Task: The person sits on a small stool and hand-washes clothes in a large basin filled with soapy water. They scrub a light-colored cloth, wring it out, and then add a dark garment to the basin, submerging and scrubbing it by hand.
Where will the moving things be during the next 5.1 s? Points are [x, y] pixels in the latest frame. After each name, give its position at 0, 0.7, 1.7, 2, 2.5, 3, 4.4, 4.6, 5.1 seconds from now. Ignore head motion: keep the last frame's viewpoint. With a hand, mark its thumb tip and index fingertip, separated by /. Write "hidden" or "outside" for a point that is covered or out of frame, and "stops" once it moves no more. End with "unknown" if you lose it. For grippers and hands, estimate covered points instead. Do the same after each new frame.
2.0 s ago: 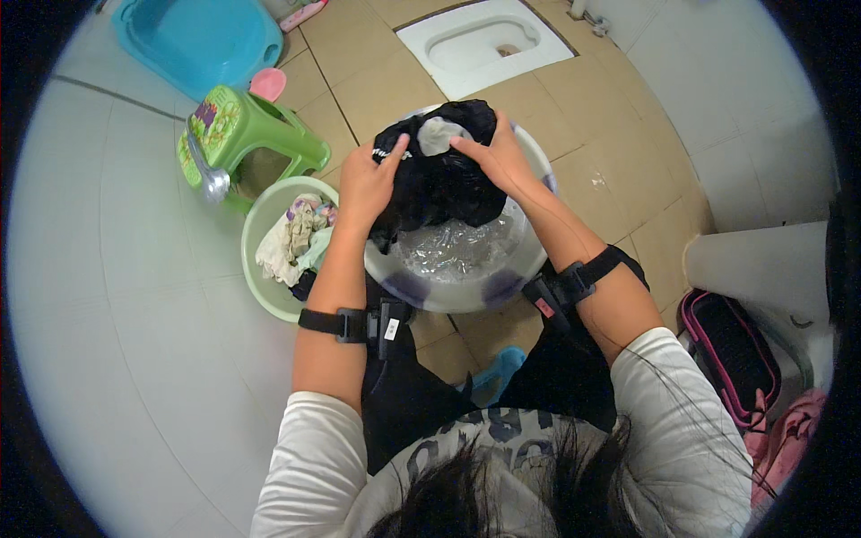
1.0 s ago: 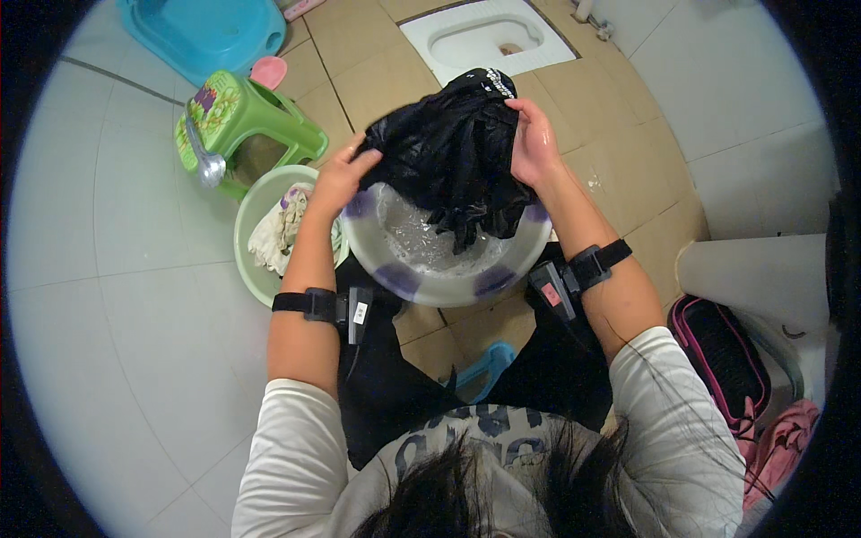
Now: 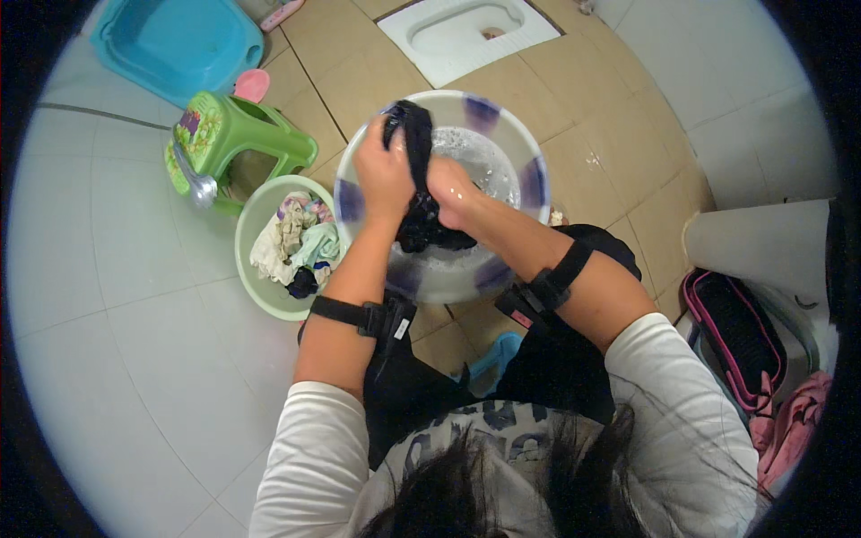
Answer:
black garment: [418, 182] [439, 145] [422, 165] [441, 148] [452, 155] [420, 176] [373, 178] [380, 169] [441, 185]
left hand: [405, 134]/[397, 124] [411, 154]/[400, 135] [414, 125]/[398, 116] [410, 180]/[403, 162] [454, 152]/[445, 133] [384, 122]/[400, 118] [309, 188]/[322, 124] [322, 155]/[333, 127] [431, 183]/[413, 151]
right hand: [413, 148]/[396, 166] [473, 106]/[463, 111] [432, 122]/[428, 122] [467, 93]/[446, 92] [457, 111]/[431, 122] [428, 139]/[416, 148] [441, 178]/[433, 150] [443, 173]/[441, 151] [469, 113]/[473, 106]

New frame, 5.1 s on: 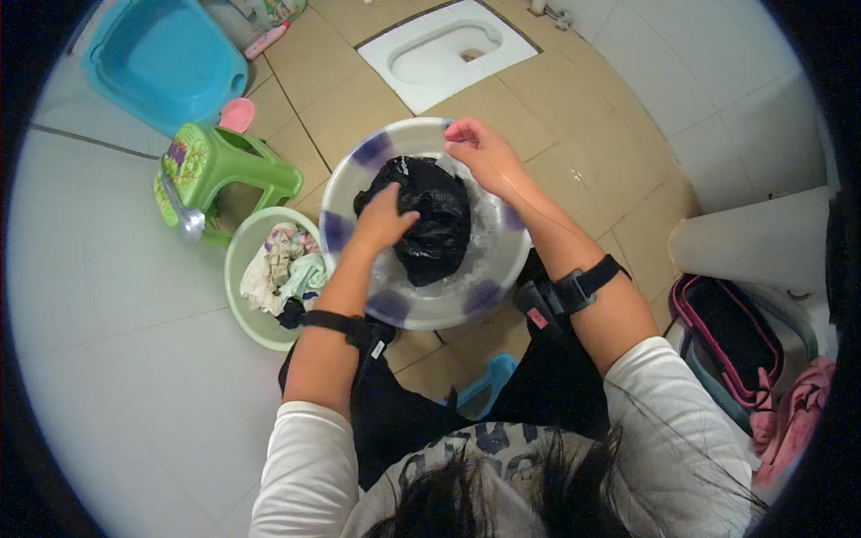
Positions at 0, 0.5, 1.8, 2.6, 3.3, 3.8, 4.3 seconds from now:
black garment: [424, 215] [422, 219] [419, 225] [432, 205] [428, 231] [433, 235] [436, 231]
left hand: [414, 214]/[395, 183] [470, 280]/[476, 259] [401, 204]/[396, 199] [356, 199]/[337, 194] [430, 291]/[445, 266] [419, 287]/[413, 271] [400, 217]/[399, 209]
right hand: [446, 146]/[451, 137] [522, 142]/[510, 147] [466, 195]/[463, 176] [489, 152]/[499, 126] [480, 209]/[478, 200] [500, 218]/[496, 207] [451, 220]/[459, 212]

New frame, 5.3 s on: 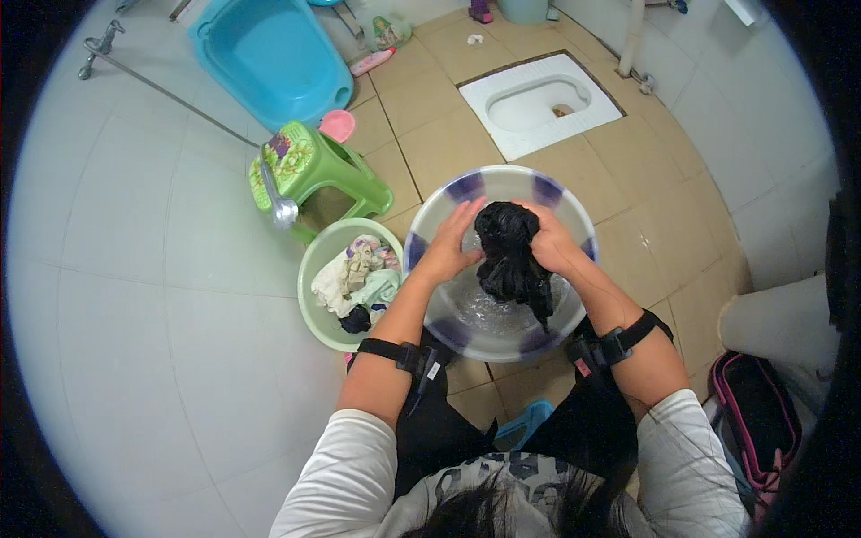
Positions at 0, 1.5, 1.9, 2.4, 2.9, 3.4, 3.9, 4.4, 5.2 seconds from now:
black garment: [511, 256] [505, 258] [486, 237] [480, 253] [476, 228] [509, 283] [504, 267] [501, 272] [513, 247]
left hand: [483, 252]/[486, 205] [501, 226]/[499, 212] [457, 187]/[466, 190] [456, 191]/[451, 194] [411, 192]/[412, 187] [464, 255]/[464, 235] [505, 329]/[511, 299] [495, 335]/[494, 306] [493, 213]/[497, 223]
right hand: [520, 232]/[499, 213] [515, 205]/[495, 208] [509, 201]/[490, 209] [502, 214]/[485, 225] [539, 185]/[529, 198] [524, 222]/[529, 221] [538, 218]/[542, 209] [568, 242]/[565, 240] [587, 202]/[581, 203]

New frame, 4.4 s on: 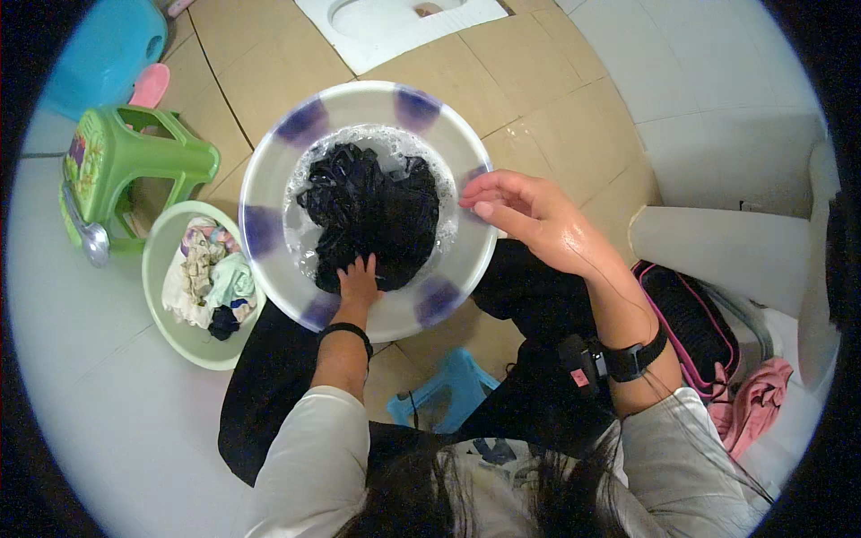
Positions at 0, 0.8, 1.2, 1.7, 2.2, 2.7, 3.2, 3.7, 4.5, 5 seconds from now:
black garment: [370, 215] [391, 228] [345, 206] [350, 215] [372, 228] [382, 223] [413, 187] [356, 191] [353, 227] [375, 264]
left hand: [382, 292]/[371, 258] [348, 179]/[356, 185] [281, 199]/[261, 185] [378, 251]/[382, 240] [358, 253]/[356, 225] [371, 218]/[370, 174] [455, 257]/[488, 208] [293, 178]/[286, 145] [317, 212]/[318, 160] [367, 247]/[360, 191]
right hand: [482, 210]/[472, 201] [512, 146]/[495, 142] [505, 153]/[492, 152] [504, 181]/[490, 178] [498, 186]/[485, 183] [458, 136]/[462, 116] [423, 107]/[394, 110] [385, 147]/[356, 171] [370, 177]/[364, 173] [341, 209]/[327, 163]

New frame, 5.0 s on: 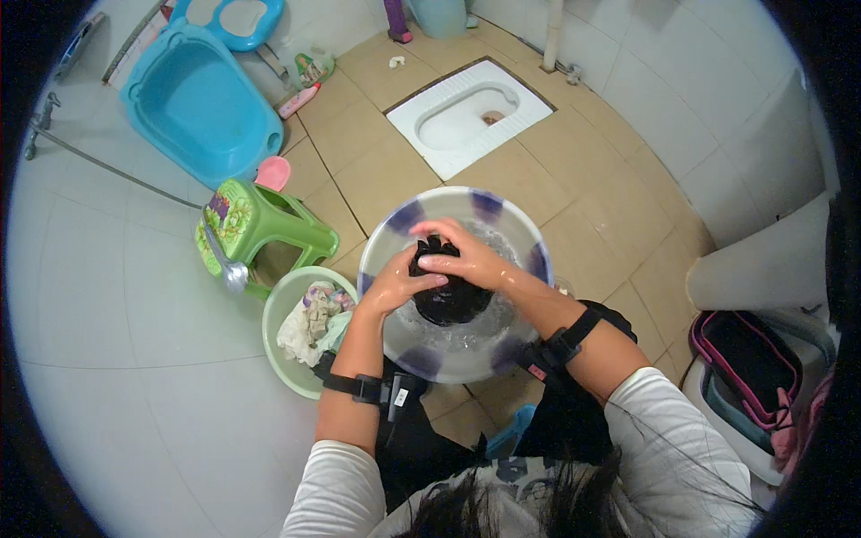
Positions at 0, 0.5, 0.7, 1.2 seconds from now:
black garment: [447, 286] [422, 267] [428, 254] [419, 239]
left hand: [444, 282]/[442, 252] [391, 259]/[378, 211] [367, 253]/[355, 212] [323, 238]/[329, 231]
right hand: [429, 255]/[422, 233] [441, 246]/[437, 250] [462, 217]/[454, 220] [488, 196]/[489, 181]

